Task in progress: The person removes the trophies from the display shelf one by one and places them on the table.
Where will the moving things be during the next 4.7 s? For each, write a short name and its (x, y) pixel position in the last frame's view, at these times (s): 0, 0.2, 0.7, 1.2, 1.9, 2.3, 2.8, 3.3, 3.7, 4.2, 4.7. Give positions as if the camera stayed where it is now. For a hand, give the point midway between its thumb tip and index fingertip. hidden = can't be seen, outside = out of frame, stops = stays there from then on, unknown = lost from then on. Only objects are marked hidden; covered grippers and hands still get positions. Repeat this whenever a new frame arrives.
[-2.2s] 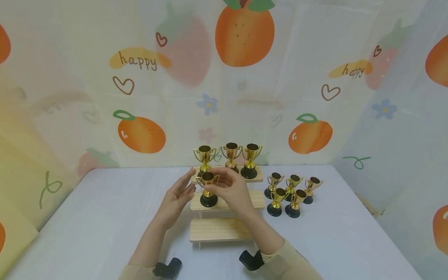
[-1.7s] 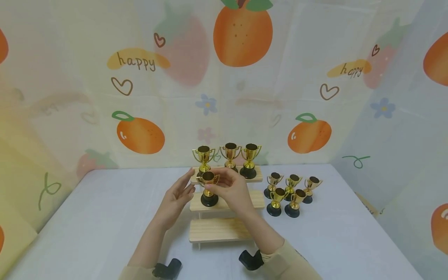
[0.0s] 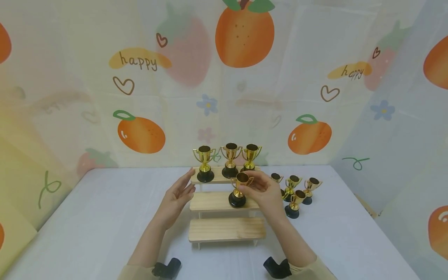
small gold trophy with black base: (239, 190) (244, 189) (261, 189) (275, 189) (298, 188) (311, 188) (321, 188) (327, 189) (322, 194) (319, 198) (317, 201)
right hand: (237, 180) (242, 180) (259, 180) (274, 179) (296, 180) (309, 178) (322, 178) (328, 179) (322, 183) (317, 188) (314, 191)

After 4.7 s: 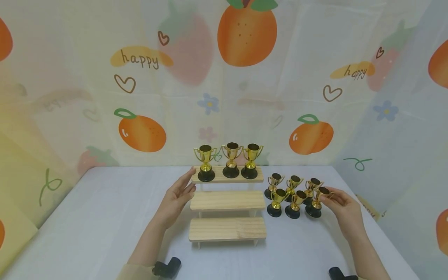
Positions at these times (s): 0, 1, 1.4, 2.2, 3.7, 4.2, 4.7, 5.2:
right hand: (316, 192) (314, 194) (314, 195) (314, 194) (304, 174) (268, 159) (253, 152) (250, 151)

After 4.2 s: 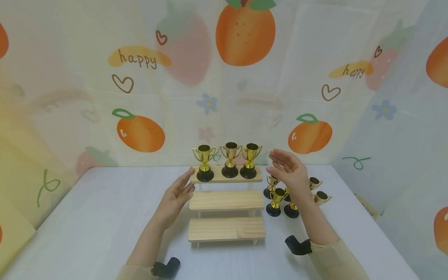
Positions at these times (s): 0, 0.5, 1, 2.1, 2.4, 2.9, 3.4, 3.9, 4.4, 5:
small gold trophy with black base: (249, 160) (249, 160) (249, 160) (251, 160) (256, 161) (268, 168) (280, 175) (285, 187) (288, 199) (285, 208)
right hand: (267, 159) (252, 152) (249, 151) (249, 153) (254, 155) (266, 161) (278, 168) (283, 181) (285, 192) (283, 201)

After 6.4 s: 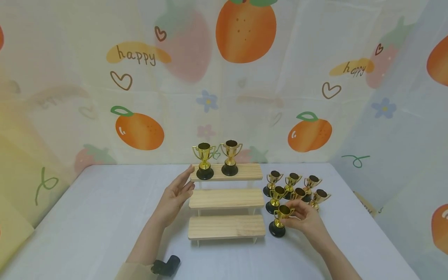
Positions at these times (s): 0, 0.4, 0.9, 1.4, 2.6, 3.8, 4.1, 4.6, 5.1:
right hand: (278, 214) (277, 215) (277, 215) (275, 212) (273, 183) (240, 151) (233, 148) (227, 145) (225, 145)

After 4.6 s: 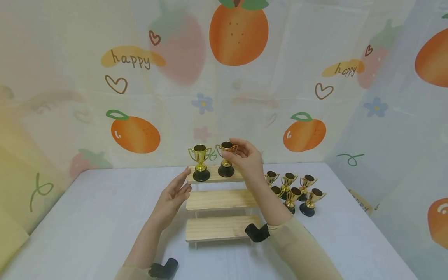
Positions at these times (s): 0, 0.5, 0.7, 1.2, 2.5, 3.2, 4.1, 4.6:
small gold trophy with black base: (226, 159) (226, 159) (226, 159) (227, 159) (253, 164) (273, 170) (294, 186) (301, 193)
right hand: (223, 146) (221, 146) (221, 146) (222, 146) (250, 152) (271, 158) (290, 173) (298, 181)

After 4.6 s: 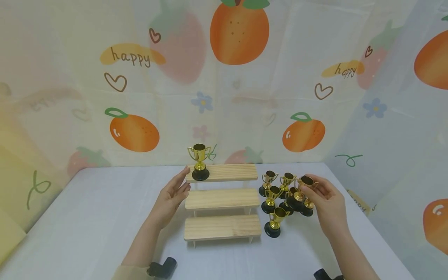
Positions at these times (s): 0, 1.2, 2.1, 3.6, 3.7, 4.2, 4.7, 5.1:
small gold trophy with black base: (300, 193) (303, 214) (299, 220) (298, 223) (298, 223) (298, 223) (298, 223) hidden
right hand: (297, 181) (299, 200) (294, 210) (293, 212) (293, 212) (300, 197) (286, 183) (254, 164)

